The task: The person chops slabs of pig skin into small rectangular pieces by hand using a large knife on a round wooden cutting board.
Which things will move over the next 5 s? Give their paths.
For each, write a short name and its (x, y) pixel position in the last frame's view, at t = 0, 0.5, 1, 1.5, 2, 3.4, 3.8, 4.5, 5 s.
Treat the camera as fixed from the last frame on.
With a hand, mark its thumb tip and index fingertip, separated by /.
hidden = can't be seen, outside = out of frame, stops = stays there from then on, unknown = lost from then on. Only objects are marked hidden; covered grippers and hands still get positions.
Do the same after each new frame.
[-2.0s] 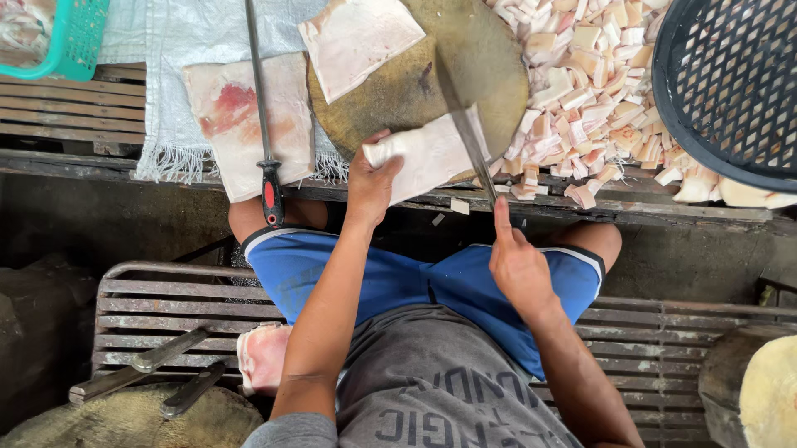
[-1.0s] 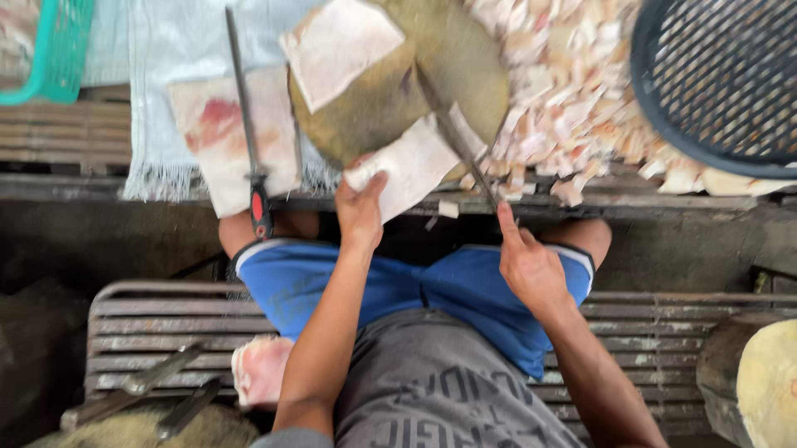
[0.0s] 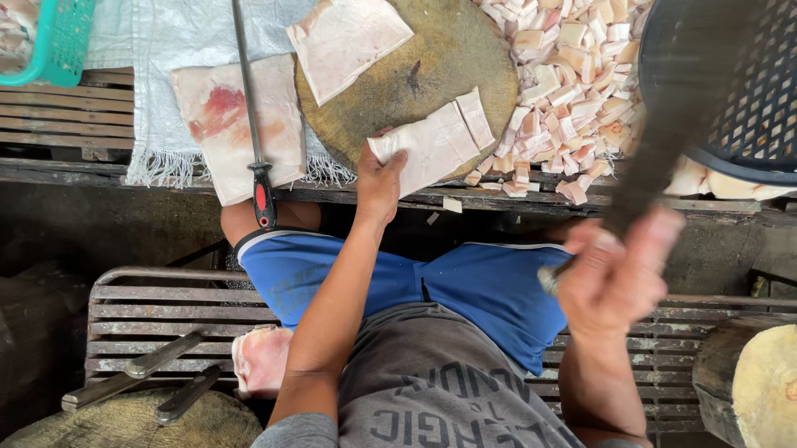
large knife: (660, 143) (490, 157) (459, 164) (454, 160) (464, 149) (480, 157) (463, 162) (466, 161) (452, 175)
long pig skin slab: (423, 147) (408, 156) (413, 150) (412, 149) (417, 144) (422, 156) (423, 166) (413, 159) (419, 163)
left hand: (403, 153)/(394, 133) (397, 155)/(384, 132) (392, 148)/(378, 126) (391, 145)/(380, 122) (401, 147)/(387, 124) (408, 151)/(401, 136) (402, 168)/(393, 157) (400, 160)/(389, 151) (410, 162)/(401, 151)
right hand: (598, 236)/(654, 221) (509, 234)/(516, 195) (482, 233)/(486, 192) (480, 235)/(484, 193) (485, 231)/(495, 193) (499, 217)/(506, 179) (485, 226)/(488, 186) (494, 231)/(499, 192) (486, 243)/(484, 202)

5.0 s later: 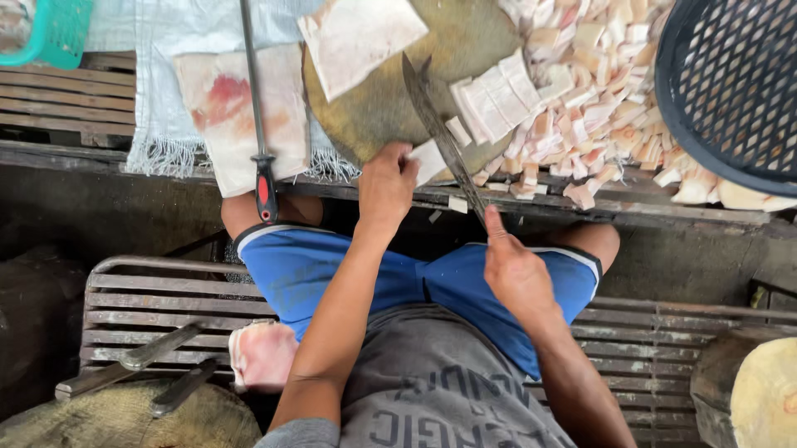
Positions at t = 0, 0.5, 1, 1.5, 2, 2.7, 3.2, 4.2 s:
large knife: (461, 174) (453, 172) (537, 145) (530, 161) (553, 159) (468, 205) (495, 168) (641, 110)
pig skin strip: (470, 113) (470, 113) (470, 113) (470, 113) (499, 113) (385, 63) (440, 159) (452, 154)
left hand: (418, 159)/(409, 148) (415, 153)/(410, 148) (410, 163)/(399, 154) (458, 96)/(459, 72) (481, 103)/(473, 89) (362, 72)/(352, 61) (413, 151)/(415, 142) (427, 156)/(424, 153)
right hand: (492, 244)/(492, 202) (493, 241)/(499, 203) (509, 251)/(524, 221) (529, 233)/(549, 191) (546, 230)/(570, 190) (502, 282)/(507, 240) (514, 235)/(522, 196) (568, 248)/(615, 230)

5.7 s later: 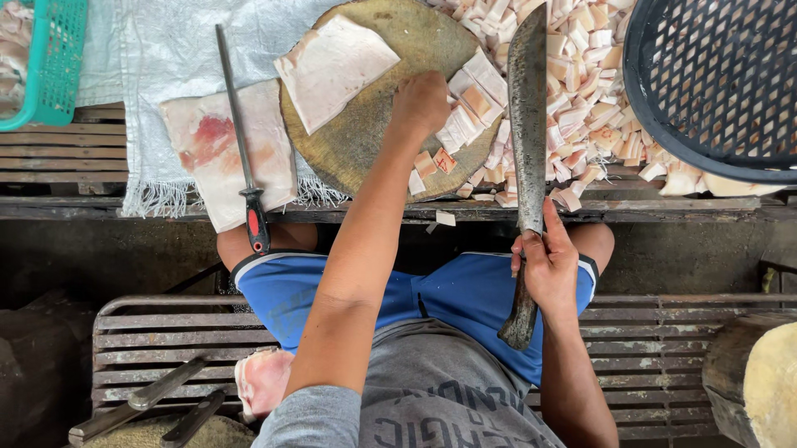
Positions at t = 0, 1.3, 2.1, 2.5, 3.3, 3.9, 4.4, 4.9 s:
large knife: (529, 168) (520, 132) (441, 185) (502, 151) (531, 159) (540, 158) (475, 199) (468, 208)
pig skin strip: (453, 95) (403, 175) (410, 172) (413, 173) hidden hidden hidden hidden
pig skin strip: (474, 97) (474, 97) (474, 97) (474, 97) (474, 97) (490, 85) (414, 76) (407, 100)
left hand: (452, 102)/(440, 88) (386, 181)/(383, 172) (402, 187)/(391, 174) (405, 185)/(392, 178) (471, 74)/(466, 58) (484, 76)/(484, 13) (403, 66)/(402, 59) (405, 97)/(399, 89)
right hand: (530, 237)/(546, 197) (505, 254)/(533, 230) (474, 261)/(473, 219) (498, 252)/(499, 236) (528, 234)/(548, 193) (535, 238)/(556, 195) (495, 273)/(505, 234) (494, 285)/(500, 245)

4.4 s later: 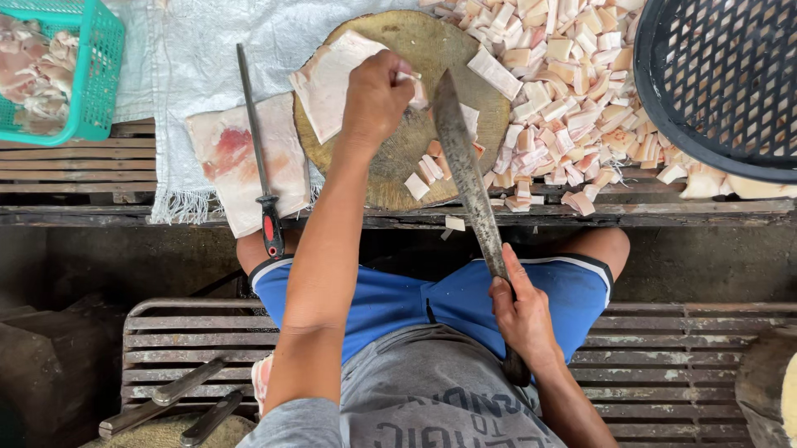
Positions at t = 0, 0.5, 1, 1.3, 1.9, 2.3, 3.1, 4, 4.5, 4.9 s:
large knife: (478, 209) (471, 218) (456, 230) (472, 193) (563, 135) (477, 167) (575, 145) (537, 184) (530, 186) (473, 212)
pig skin strip: (415, 90) (408, 113) (343, 129) (401, 155) (426, 184) (420, 189) (427, 184) hidden hidden hidden
pig skin strip: (496, 73) (496, 73) (496, 73) (496, 73) (496, 73) (496, 73) (496, 73) (496, 73) (481, 66) (387, 143)
left hand: (405, 81)/(405, 74) (407, 110)/(401, 102) (339, 127)/(334, 119) (372, 157)/(370, 152) (408, 188)/(402, 183) (407, 188)/(402, 186) (415, 187)/(411, 184) (473, 71)/(482, 46) (471, 70)/(464, 57) (368, 154)/(368, 138)
right hand: (497, 283)/(508, 244) (497, 295)/(503, 255) (491, 307)/(493, 265) (503, 263)/(503, 225) (542, 261)/(572, 233) (508, 263)/(514, 222) (534, 267)/(572, 241) (535, 250)/(554, 211) (531, 260)/(549, 218) (504, 279)/(506, 241)

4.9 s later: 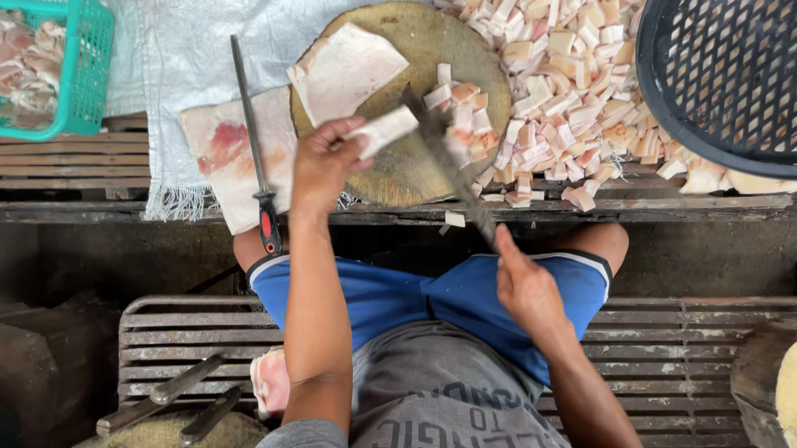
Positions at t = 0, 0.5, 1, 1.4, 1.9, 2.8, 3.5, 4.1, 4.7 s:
large knife: (471, 199) (558, 123) (490, 155) (444, 199) (454, 195) (485, 144) (457, 175) (459, 178) (694, 232)
wide pig skin slab: (345, 73) (345, 73) (345, 73) (345, 73) (345, 73) (369, 69) (414, 170) (410, 178) (409, 162)
pig skin strip: (382, 131) (421, 175) (422, 177) (417, 184) hidden hidden hidden hidden hidden
left hand: (363, 142)/(363, 126) (403, 179)/(399, 170) (411, 177)/(408, 169) (405, 179)/(402, 175) (385, 158)/(381, 154) (362, 80)/(359, 79) (394, 175)/(395, 171) (390, 173)/(389, 170) (388, 171)/(388, 171)
right hand: (502, 266)/(504, 228) (546, 246)/(570, 217) (520, 257)/(533, 216) (482, 259)/(478, 221) (501, 268)/(498, 230) (498, 214)/(508, 175) (489, 240)/(483, 202) (490, 245)/(488, 208) (554, 240)/(580, 213)

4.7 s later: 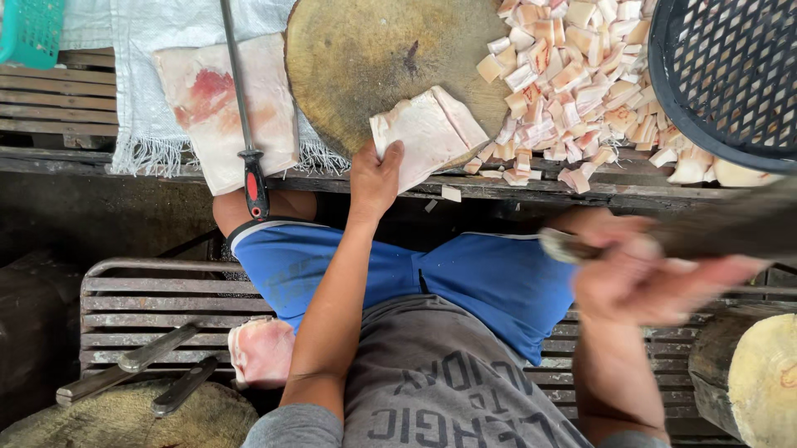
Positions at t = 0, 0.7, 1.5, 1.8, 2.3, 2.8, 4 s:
large knife: (735, 227) (465, 142) (463, 129) (504, 120) (484, 116) (458, 134) (454, 133)
wide pig skin slab: (421, 137) (419, 138) (399, 121) (418, 132) (421, 131) (412, 122) (418, 119)
left hand: (398, 145)/(396, 145) (410, 147)/(398, 142) (390, 151)/(386, 139) (414, 143)/(403, 138) (411, 149)/(396, 147) (407, 153)/(398, 144) (405, 117)/(377, 90)
right hand: (579, 227)/(617, 201) (494, 224)/(498, 186) (490, 223)/(495, 181) (512, 207)/(527, 166) (513, 224)/(525, 175) (488, 212)/(494, 175) (479, 218)/(484, 171)

